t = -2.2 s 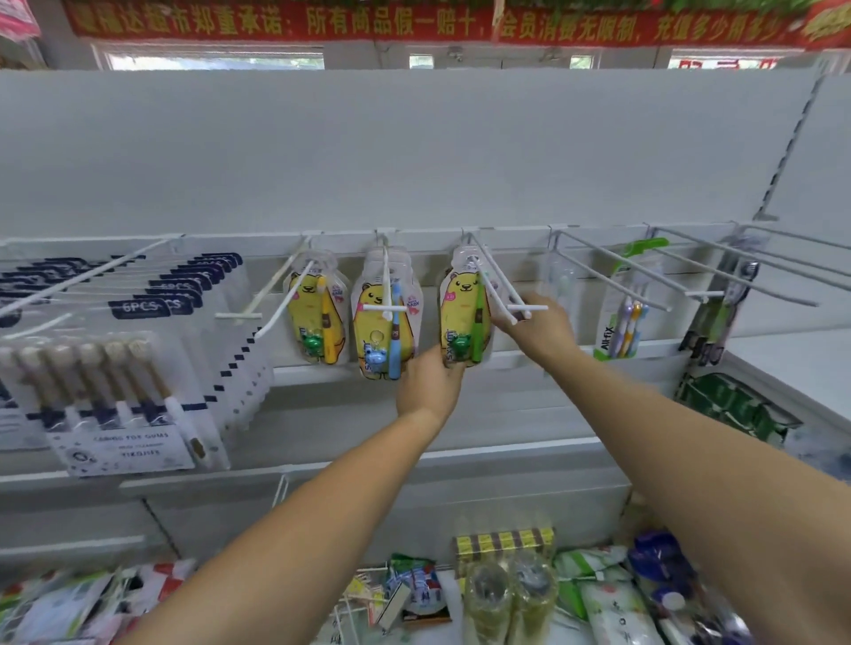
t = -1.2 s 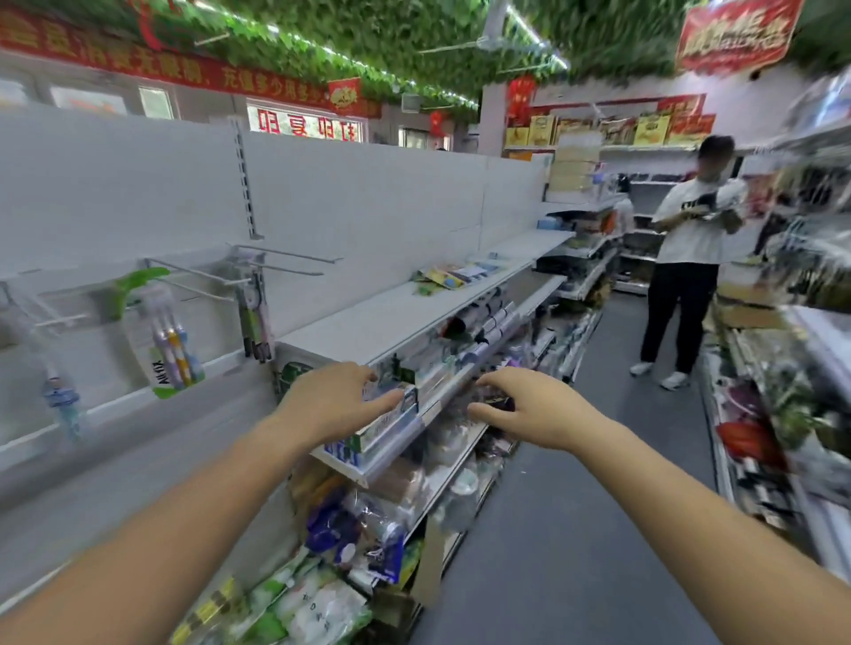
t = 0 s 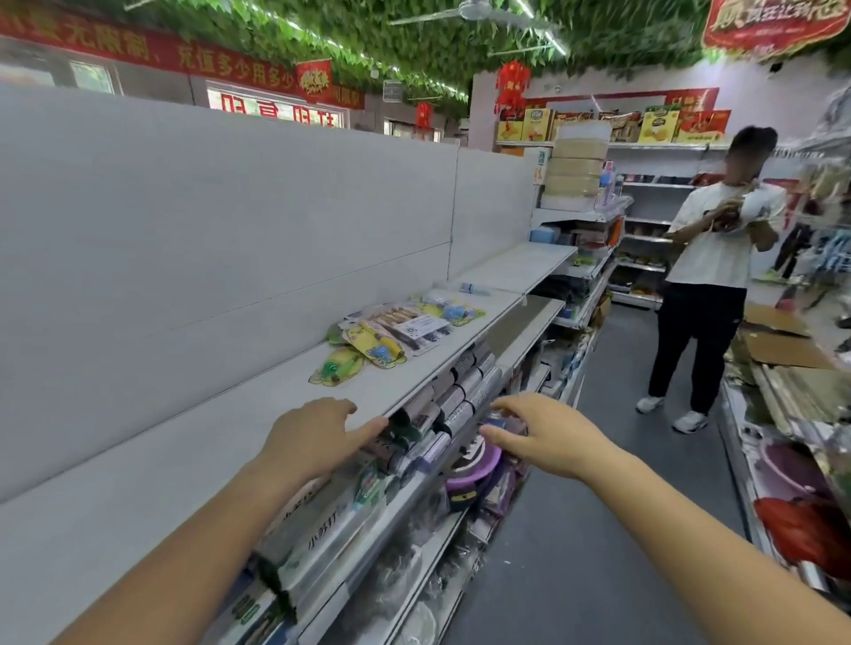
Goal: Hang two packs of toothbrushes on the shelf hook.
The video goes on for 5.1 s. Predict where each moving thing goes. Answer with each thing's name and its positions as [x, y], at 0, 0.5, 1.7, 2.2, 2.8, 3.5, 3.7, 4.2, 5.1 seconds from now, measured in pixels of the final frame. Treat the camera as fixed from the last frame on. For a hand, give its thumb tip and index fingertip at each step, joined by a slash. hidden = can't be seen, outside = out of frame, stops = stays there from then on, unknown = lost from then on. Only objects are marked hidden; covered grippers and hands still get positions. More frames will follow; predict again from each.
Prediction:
white six-pack of toothbrushes: [410, 324] [410, 324] [414, 320] [406, 318] [371, 296] [371, 307] [376, 329] outside hidden
bear pack with blue toothbrush: [455, 310] [455, 310] [455, 310] [449, 308] [438, 311] [435, 279] [433, 290] [429, 485] hidden
left hand: [388, 416]/[357, 402] [456, 330]/[423, 354] [438, 322]/[384, 312] [416, 311]/[393, 313] [378, 299]/[352, 288] [392, 316]/[344, 307] [412, 339]/[350, 342] outside unknown
right hand: [478, 426]/[491, 401] [525, 324]/[520, 320] [453, 296]/[474, 295] [443, 310]/[454, 301] [439, 312]/[441, 304] [443, 279]/[425, 274] [447, 297]/[420, 285] [457, 474]/[415, 477] outside

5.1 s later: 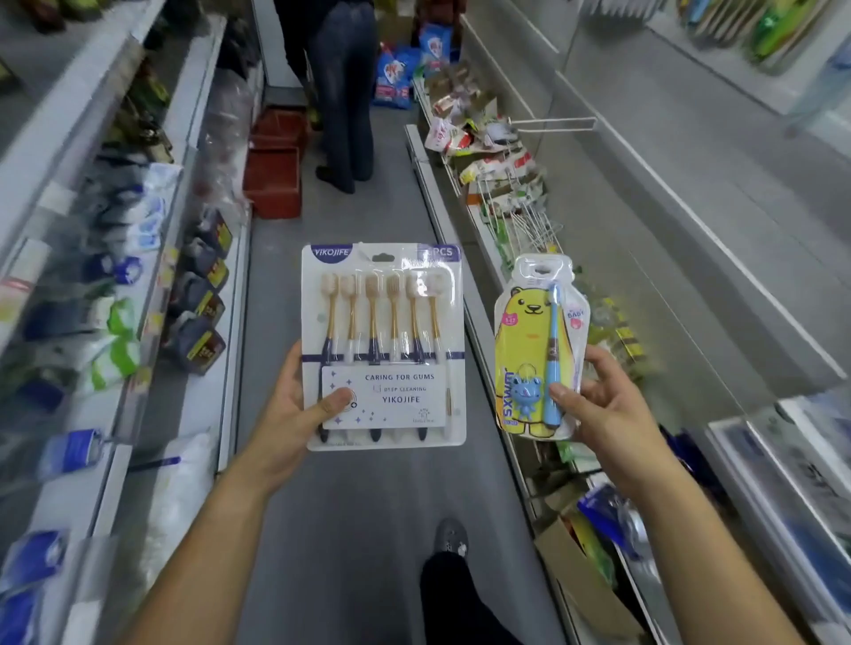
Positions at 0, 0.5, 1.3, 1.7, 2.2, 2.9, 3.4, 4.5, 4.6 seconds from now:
white six-pack of toothbrushes: [383, 346] [393, 192] [393, 97] [430, 66] [463, 54] [479, 39] outside outside outside
bear pack with blue toothbrush: [540, 348] [515, 184] [477, 100] [501, 74] [514, 51] [509, 49] outside outside outside
left hand: [349, 395]/[332, 341] [374, 230]/[352, 189] [374, 112]/[365, 93] [409, 78]/[407, 60] [440, 60]/[446, 50] [451, 43]/[471, 29] [473, 4]/outside outside outside
right hand: [552, 389]/[558, 351] [525, 211]/[528, 186] [477, 117]/[484, 105] [497, 88]/[507, 81] [503, 47]/[523, 72] [493, 53]/[514, 66] [527, 15]/[554, 10] outside outside

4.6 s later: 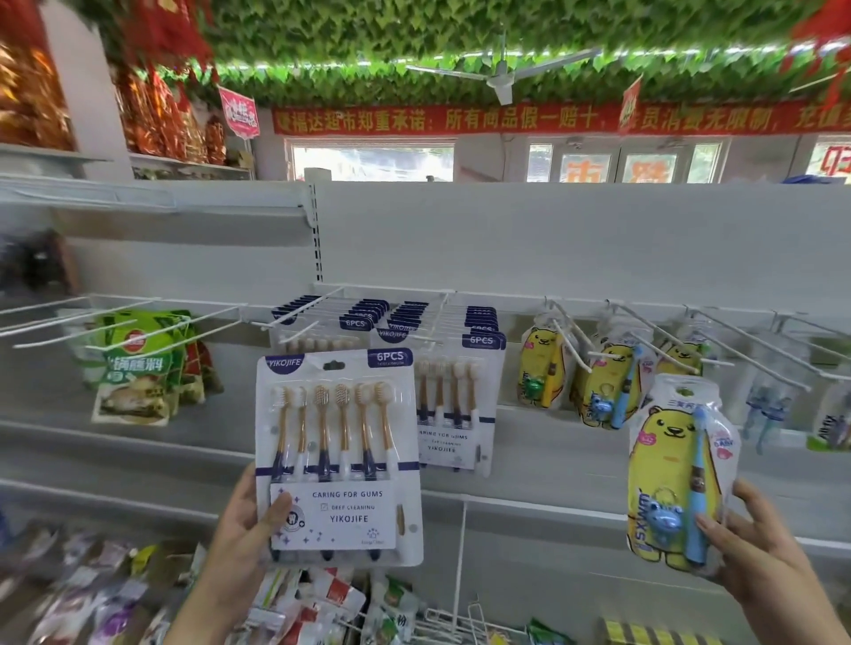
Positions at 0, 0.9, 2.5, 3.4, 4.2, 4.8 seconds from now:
white six-pack of toothbrushes: [338, 457] [286, 416] [303, 396] [310, 383] [353, 394] hidden
bear pack with blue toothbrush: [682, 475] [658, 458] [655, 416] [616, 381] [614, 385] hidden
left hand: [289, 494]/[288, 455] [244, 441]/[236, 411] [279, 414]/[273, 405] [294, 405]/[273, 388] [587, 543]/[560, 507] outside
right hand: [690, 530]/[691, 485] [677, 503]/[689, 467] [665, 441]/[673, 415] [621, 408]/[631, 391] [760, 609]/[777, 562] unknown

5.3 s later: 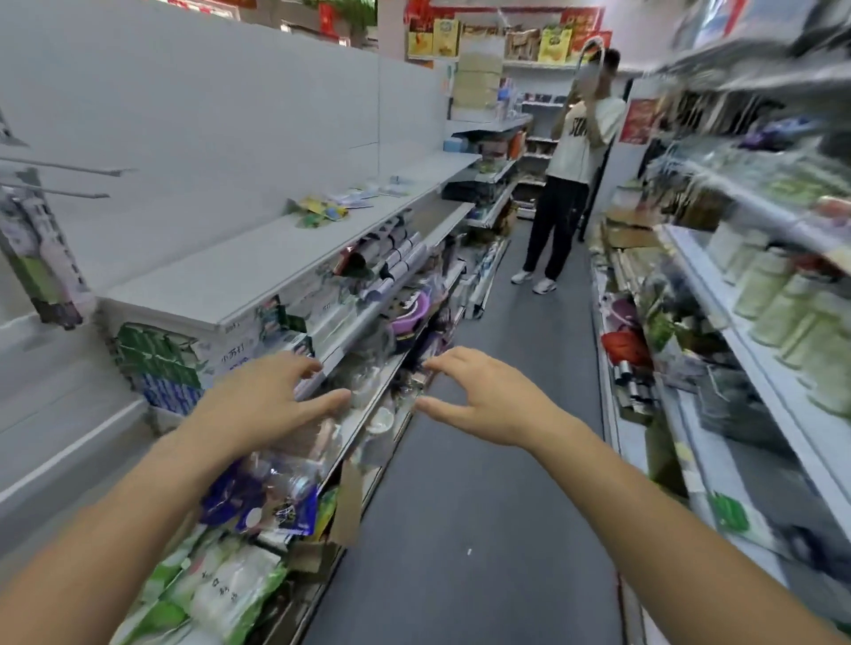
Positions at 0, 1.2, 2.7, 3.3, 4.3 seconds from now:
green All-fix toothbrush three-pack: hidden [353, 206] [353, 206] [354, 207] [340, 186]
left hand: [356, 389]/[328, 362] [436, 217]/[412, 222] [352, 196]/[334, 211] [350, 205]/[325, 204] [347, 194]/[315, 208]
right hand: [418, 398]/[424, 358] [470, 220]/[466, 212] [373, 185]/[363, 187] [367, 206]/[358, 200] [363, 187]/[344, 188]

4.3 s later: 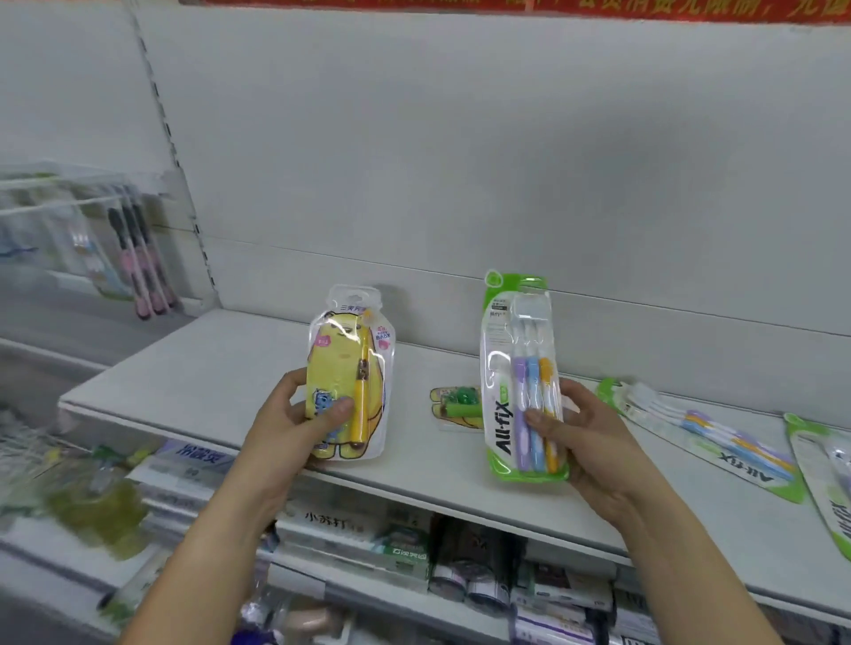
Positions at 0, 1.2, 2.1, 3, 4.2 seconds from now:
bear pack with yellow toothbrush: [348, 376] outside outside outside outside
green All-fix toothbrush three-pack: [523, 378] outside outside outside outside
left hand: [365, 401]/[337, 375] outside outside outside outside
right hand: [528, 418]/[527, 387] outside outside outside outside

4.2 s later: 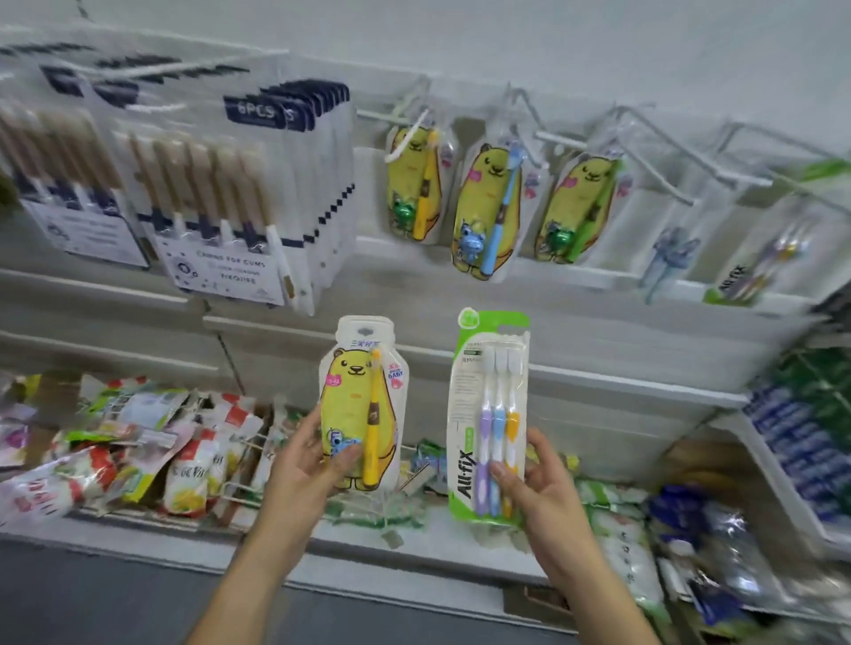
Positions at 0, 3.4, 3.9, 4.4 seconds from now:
bear pack with yellow toothbrush: [362, 406] [365, 240] [389, 220] [413, 199]
green All-fix toothbrush three-pack: [488, 418] outside [819, 270] [796, 255]
left hand: [370, 449]/[344, 404] [354, 277]/[340, 246] unknown
right hand: [486, 474]/[497, 437] outside [839, 309]/[849, 283] [818, 290]/[820, 268]

